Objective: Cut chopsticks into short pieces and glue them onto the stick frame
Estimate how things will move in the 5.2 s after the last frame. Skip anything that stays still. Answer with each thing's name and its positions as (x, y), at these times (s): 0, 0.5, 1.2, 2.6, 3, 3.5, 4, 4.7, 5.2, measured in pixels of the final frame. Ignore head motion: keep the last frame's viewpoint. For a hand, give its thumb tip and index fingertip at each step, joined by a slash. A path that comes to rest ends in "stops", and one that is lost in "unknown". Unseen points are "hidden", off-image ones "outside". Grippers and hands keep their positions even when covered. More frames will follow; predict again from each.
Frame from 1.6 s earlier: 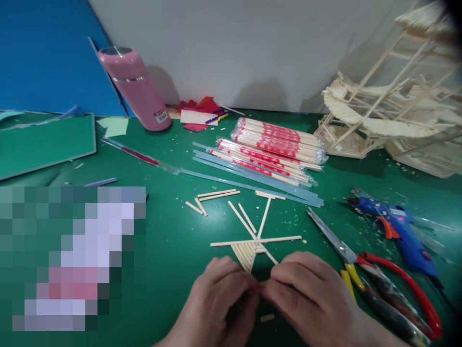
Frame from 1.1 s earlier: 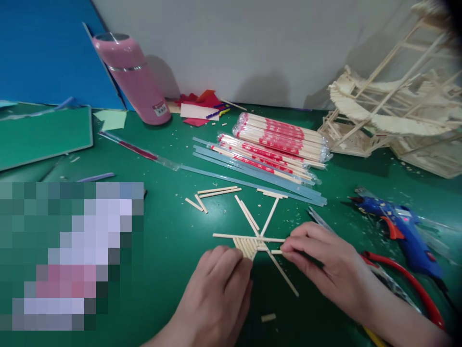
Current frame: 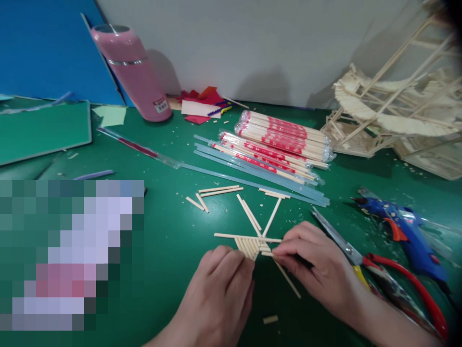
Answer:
left hand: (246, 276)/(260, 269) (247, 276)/(257, 277) (249, 279)/(259, 272) (250, 281)/(264, 258) (252, 279)/(266, 259) (247, 280)/(263, 261) (248, 277)/(264, 259) (247, 279)/(262, 266) (247, 280)/(261, 268)

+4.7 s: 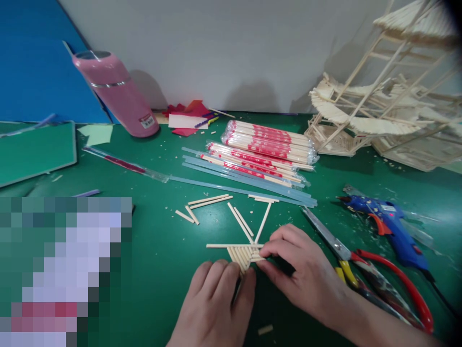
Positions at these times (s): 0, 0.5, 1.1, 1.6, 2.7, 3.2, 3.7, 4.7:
short chopstick piece: (257, 259) (256, 260) (257, 258) (256, 258) (261, 284) stops
tiny chopstick offcut: (265, 330) (265, 330) (265, 330) (265, 330) (265, 330) (265, 330) (264, 338) (251, 223)
red and yellow scissors: (347, 254) (347, 254) (347, 254) (347, 254) (354, 249) (359, 249) stops
left hand: (240, 291)/(255, 275) (240, 291)/(254, 278) (239, 290)/(253, 275) (240, 292)/(254, 276) (251, 297)/(257, 274) (236, 306)/(243, 285) (242, 316)/(248, 317) (239, 291)/(247, 278)
right hand: (264, 262)/(261, 260) (263, 262)/(261, 262) (263, 262)/(252, 250) (262, 261)/(254, 248) (387, 307)/(370, 272) outside (270, 332)/(264, 332) (258, 221)/(253, 223)

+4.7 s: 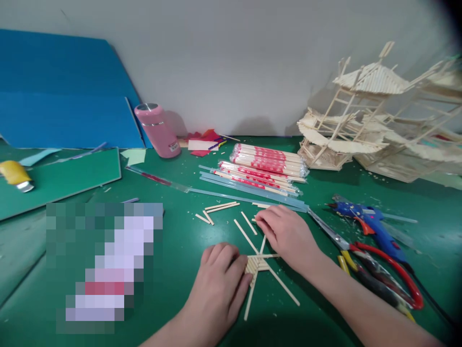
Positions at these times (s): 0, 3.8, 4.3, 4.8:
left hand: (247, 272)/(254, 264) (193, 299)/(199, 299) unknown

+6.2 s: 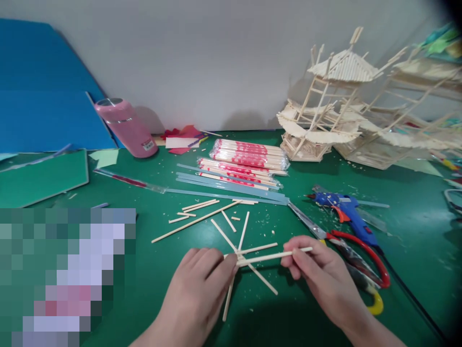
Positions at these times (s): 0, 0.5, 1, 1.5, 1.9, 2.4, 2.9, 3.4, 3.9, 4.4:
long wooden chopstick: (274, 256) (266, 255) (116, 230) (205, 243) (198, 284) (196, 290) (197, 285) (231, 227) (301, 257) (282, 268)
left hand: (232, 272)/(243, 264) (219, 261)/(229, 254) (186, 250)/(196, 246) (226, 283)/(232, 291) (237, 286)/(246, 276) (227, 283)/(232, 281) (224, 284)/(231, 277) (230, 298)/(247, 304) (230, 288)/(244, 290) (224, 276)/(238, 278)
right hand: (294, 250)/(285, 249) (309, 247)/(289, 244) (295, 261)/(285, 250) (269, 273)/(257, 265) (263, 291)/(255, 286) (266, 278)/(257, 269) (269, 274)/(257, 266) (267, 275)/(262, 281) (265, 278)/(257, 281) (269, 272)/(257, 269)

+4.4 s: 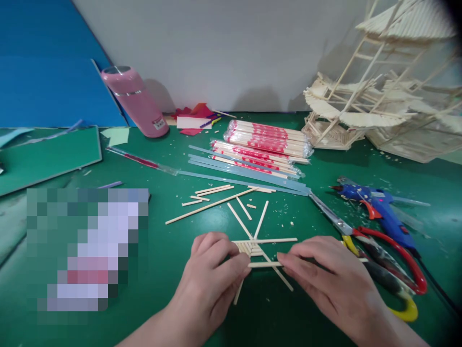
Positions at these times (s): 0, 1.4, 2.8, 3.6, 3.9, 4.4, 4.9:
red and yellow scissors: (346, 229) (346, 229) (346, 229) (346, 229) (346, 229) (356, 225) (363, 211)
dark-handled pliers: (381, 264) (381, 264) (381, 264) (381, 264) (381, 264) (388, 250) (398, 234)
blue hot glue gun: (376, 200) (376, 200) (376, 200) (376, 200) (376, 200) (378, 198) (384, 195)
translucent glue stick: (411, 201) (411, 201) (411, 201) (411, 201) (411, 201) (411, 201) (387, 176)
left hand: (241, 264)/(256, 268) (244, 261)/(250, 253) (245, 258)/(253, 251) (242, 260)/(251, 258) stops
right hand: (291, 265)/(278, 261) (292, 261)/(280, 257) (289, 261)/(279, 257) (290, 259)/(278, 255) (308, 262)/(300, 252) (390, 278)/(383, 256) (401, 251)/(398, 230)

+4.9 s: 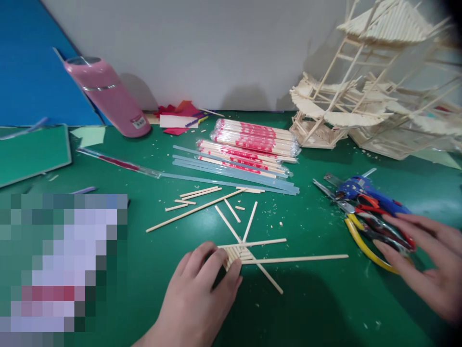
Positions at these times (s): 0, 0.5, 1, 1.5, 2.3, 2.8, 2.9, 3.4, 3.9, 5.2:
left hand: (231, 270)/(240, 262) (233, 271)/(240, 263) (232, 272)/(237, 269) (232, 270)/(238, 267) (236, 265)/(243, 268) (234, 264)/(241, 273) (235, 263)/(243, 271) stops
right hand: (383, 246)/(380, 225) (262, 266)/(254, 267) (262, 263)/(258, 270) (259, 263)/(254, 267) (258, 260)/(258, 268) (266, 261)/(259, 267) (269, 260)/(262, 267) (268, 259)/(264, 267) (266, 259)/(263, 267) (265, 260)/(260, 267)

